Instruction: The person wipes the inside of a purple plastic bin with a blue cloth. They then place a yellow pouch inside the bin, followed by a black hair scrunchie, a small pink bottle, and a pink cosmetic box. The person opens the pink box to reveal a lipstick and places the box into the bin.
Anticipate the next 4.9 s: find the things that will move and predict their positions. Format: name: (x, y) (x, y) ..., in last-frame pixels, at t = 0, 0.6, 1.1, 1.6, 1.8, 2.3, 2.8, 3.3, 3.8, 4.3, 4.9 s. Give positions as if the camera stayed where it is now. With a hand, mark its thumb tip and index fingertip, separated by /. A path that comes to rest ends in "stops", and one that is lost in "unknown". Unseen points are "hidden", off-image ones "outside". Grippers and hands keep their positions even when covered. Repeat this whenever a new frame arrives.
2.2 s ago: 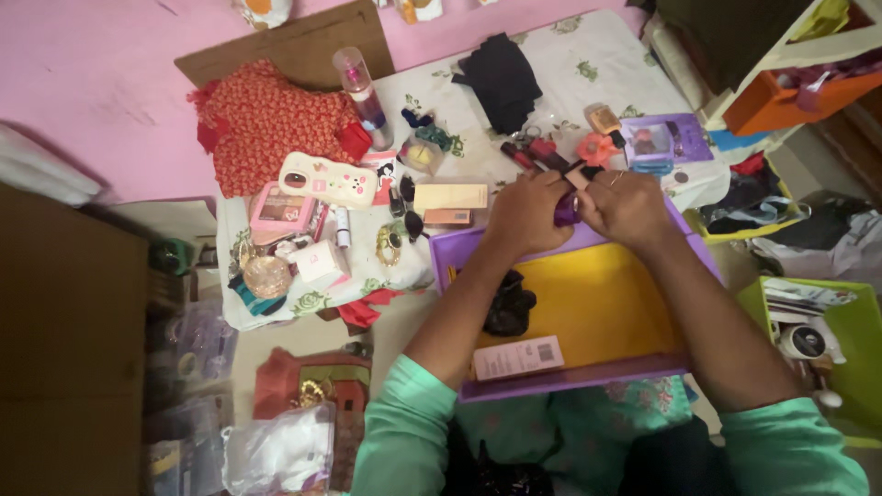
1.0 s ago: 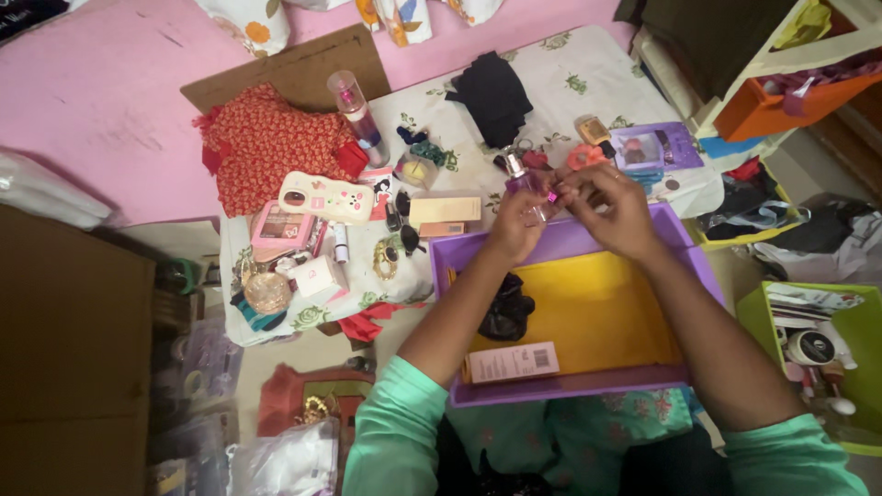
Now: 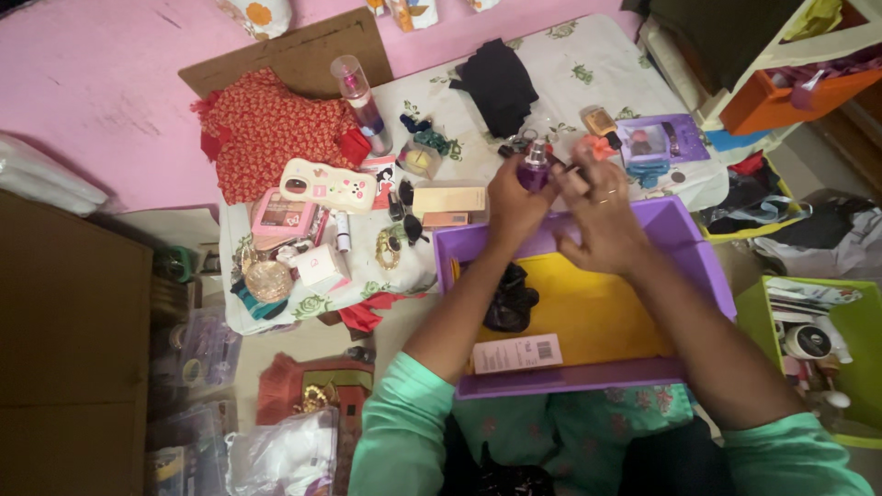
small purple perfume bottle: (533, 169) (528, 166) (554, 188) (576, 212) (569, 208) (553, 199) (536, 190) (533, 185) (532, 187) (563, 208) (555, 205)
shiny magenta perfume cap: hidden hidden hidden hidden hidden hidden hidden (556, 196) (605, 148) (599, 157) (574, 167)
left hand: (558, 179)/(537, 165) (553, 181)/(541, 165) (556, 198)/(561, 184) (579, 235)/(584, 188) (572, 216)/(584, 191) (571, 228)/(565, 188) (550, 216)/(561, 176) (541, 194)/(563, 174) (541, 173)/(552, 181) (558, 181)/(576, 191) (544, 172)/(574, 147)
right hand: (553, 234)/(552, 172) (532, 248)/(527, 193) (509, 279)/(504, 218) (577, 184)/(567, 143) (548, 287)/(532, 202) (516, 266)/(507, 210) (608, 162)/(608, 130) (561, 207)/(559, 184) (601, 162)/(608, 143) (596, 172)/(609, 144) (571, 220)/(583, 152)

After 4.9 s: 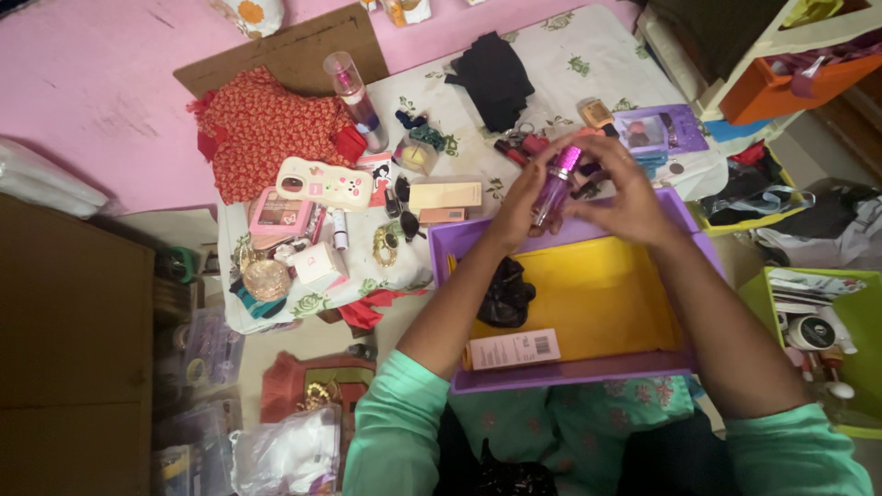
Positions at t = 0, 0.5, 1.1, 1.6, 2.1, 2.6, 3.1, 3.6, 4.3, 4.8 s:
small purple perfume bottle: (550, 197) (546, 196) (547, 204) (524, 227) (526, 274) (536, 278) (537, 295) (521, 258) (530, 267) (530, 267)
shiny magenta perfume cap: (568, 158) (562, 160) (563, 171) (538, 194) (513, 246) (529, 264) (534, 278) (525, 242) (532, 257) (532, 257)
left hand: (537, 164)/(568, 138) (525, 169)/(565, 137) (519, 179)/(566, 149) (473, 132)/(502, 129) (519, 158)/(521, 146) (543, 191)/(535, 178) (542, 193)/(533, 180) (541, 192)/(534, 181) (498, 196)/(499, 181) (468, 195)/(469, 177)
right hand: (566, 212)/(577, 143) (536, 232)/(579, 139) (541, 233)/(576, 156) (516, 256)/(545, 177) (545, 300)/(514, 232) (558, 311)/(534, 267) (542, 304)/(529, 277) (524, 267)/(513, 249) (553, 204)/(579, 216) (552, 203)/(579, 216)

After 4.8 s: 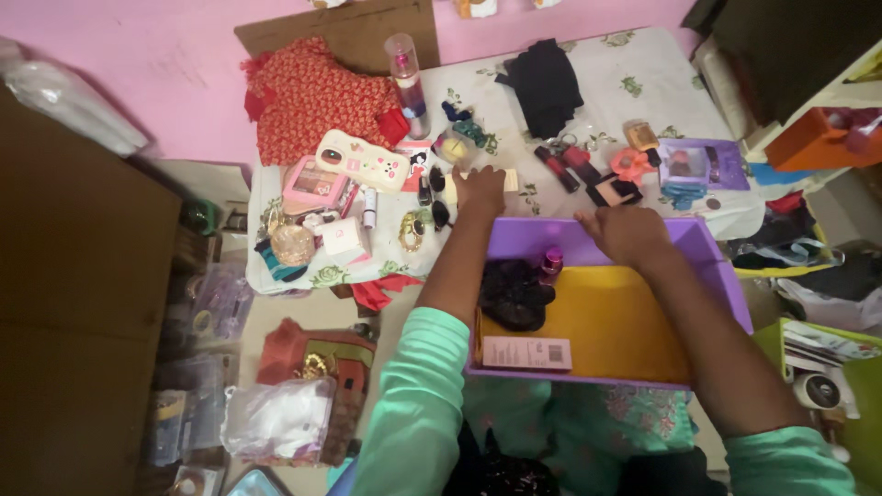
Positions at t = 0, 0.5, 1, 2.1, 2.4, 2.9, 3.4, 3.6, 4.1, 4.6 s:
cream cosmetic box sleeve: (482, 180) (482, 181) (575, 147) (565, 169) (562, 167) (555, 167) (557, 166) (549, 174) (507, 163) (493, 166)
left hand: (495, 197)/(498, 180) (492, 210)/(494, 163) (553, 177)/(551, 132) (526, 144)/(522, 146) (530, 145)/(518, 149) (530, 140)/(511, 142) (518, 145)/(548, 137) (506, 148)/(548, 144) (443, 146)/(496, 136) (415, 156)/(462, 131)
right hand: (579, 217)/(603, 234) (574, 220)/(603, 234) (595, 203)/(609, 195) (579, 218)/(597, 184) (586, 214)/(603, 186) (577, 221)/(596, 192) (572, 221)/(603, 190) (559, 234)/(585, 202) (563, 235)/(587, 204) (587, 227)/(611, 195)

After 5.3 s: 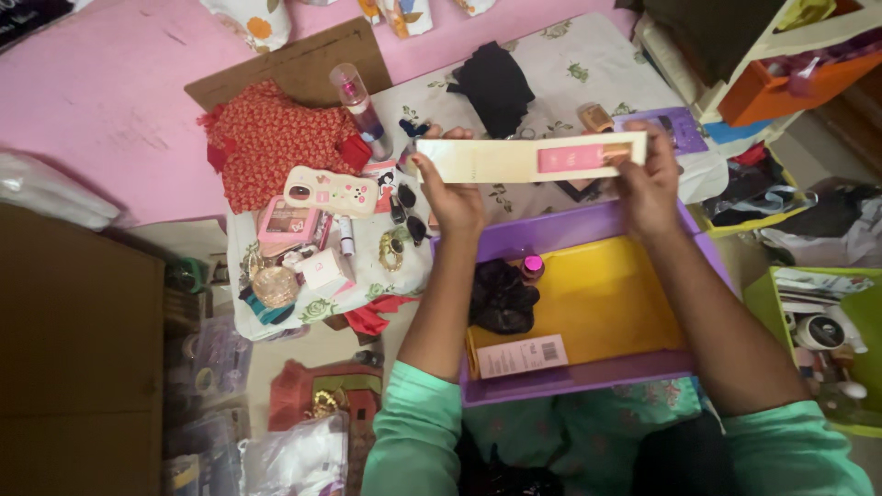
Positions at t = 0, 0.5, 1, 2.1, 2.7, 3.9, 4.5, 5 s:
cream cosmetic box sleeve: (475, 161) (521, 182) (526, 184) (497, 177) (507, 180) (500, 179) stops
cream inner box tray: (590, 156) (607, 134) (601, 138) (544, 176) (558, 191) (545, 178) stops
pink cosmetic bottle with gold cap: (579, 157) (598, 138) (598, 145) (619, 206) (625, 198) (629, 162) (643, 156) (646, 156)
left hand: (411, 161)/(434, 130) (536, 161)/(520, 127) (548, 170)/(529, 135) (505, 163)/(484, 135) (517, 161)/(505, 136) (501, 154)/(489, 133) stops
right hand: (616, 158)/(629, 128) (637, 142)/(668, 111) (639, 141)/(662, 103) (638, 157)/(621, 156) (634, 159)/(631, 150) (622, 153)/(663, 117) (644, 144)/(665, 108) (649, 142)/(665, 106)

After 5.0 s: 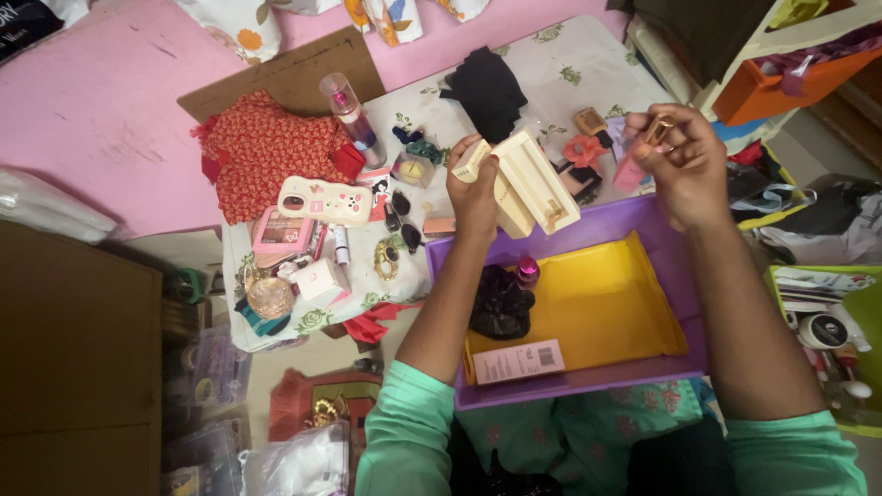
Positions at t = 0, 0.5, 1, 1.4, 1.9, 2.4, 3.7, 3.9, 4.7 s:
cream cosmetic box sleeve: (491, 183) (491, 185) (491, 185) (492, 182) (491, 182) (490, 183) (490, 182) (495, 183) (562, 205)
cream inner box tray: (535, 182) (534, 181) (534, 183) (535, 182) (535, 181) (533, 181) (534, 180) (539, 181) (604, 220)
pink cosmetic bottle with gold cap: (638, 160) (638, 157) (630, 164) (631, 164) (638, 156) (641, 145) (633, 157) (658, 158) (825, 175)
left hand: (492, 158)/(480, 138) (493, 159)/(479, 138) (493, 158)/(478, 137) (495, 158)/(481, 137) (493, 158)/(479, 137) (492, 157)/(477, 136) (494, 158)/(478, 135) (497, 158)/(482, 135) (576, 183)/(568, 159)
right hand: (641, 145)/(655, 110) (651, 141)/(663, 113) (634, 150)/(660, 124) (636, 148)/(661, 123) (648, 147)/(673, 120) (661, 145)/(687, 127) (648, 153)/(675, 124) (683, 145)/(693, 117) outside/(875, 108)

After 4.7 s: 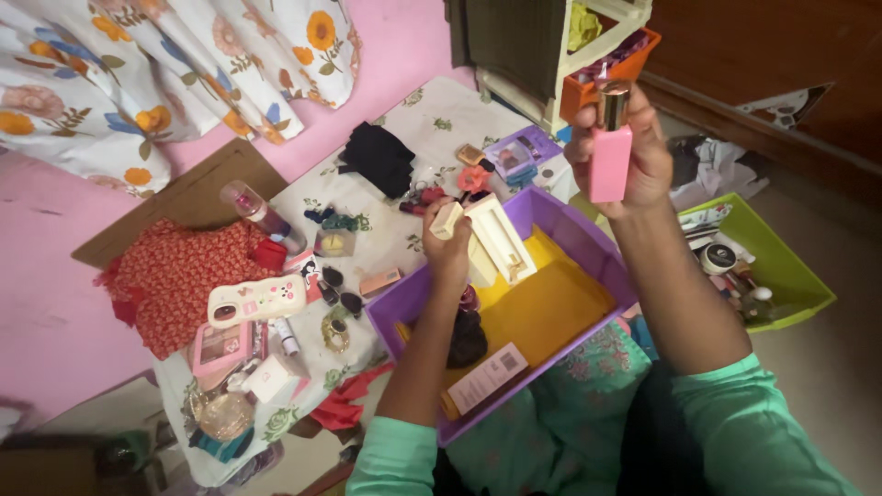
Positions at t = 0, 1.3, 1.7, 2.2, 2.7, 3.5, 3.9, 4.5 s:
cream cosmetic box sleeve: (462, 240) (470, 236) (470, 237) (470, 238) (465, 237) (431, 235) (420, 233) (423, 233)
cream inner box tray: (500, 240) (504, 240) (503, 241) (504, 243) (501, 241) (466, 227) (450, 214) (443, 211)
pink cosmetic bottle with gold cap: (611, 152) (600, 156) (591, 156) (600, 159) (504, 152) (475, 207) (461, 200) (457, 197)
left hand: (465, 218)/(450, 201) (479, 212)/(464, 198) (479, 213)/(464, 199) (481, 214)/(465, 200) (475, 213)/(461, 198) (433, 212)/(416, 201) (412, 212)/(391, 204) (419, 210)/(389, 203)
right hand: (655, 112)/(614, 99) (645, 122)/(606, 105) (626, 119)/(595, 107) (641, 122)/(603, 114) (502, 121)/(501, 93) (481, 198)/(486, 170) (482, 192)/(480, 178) (480, 198)/(476, 186)

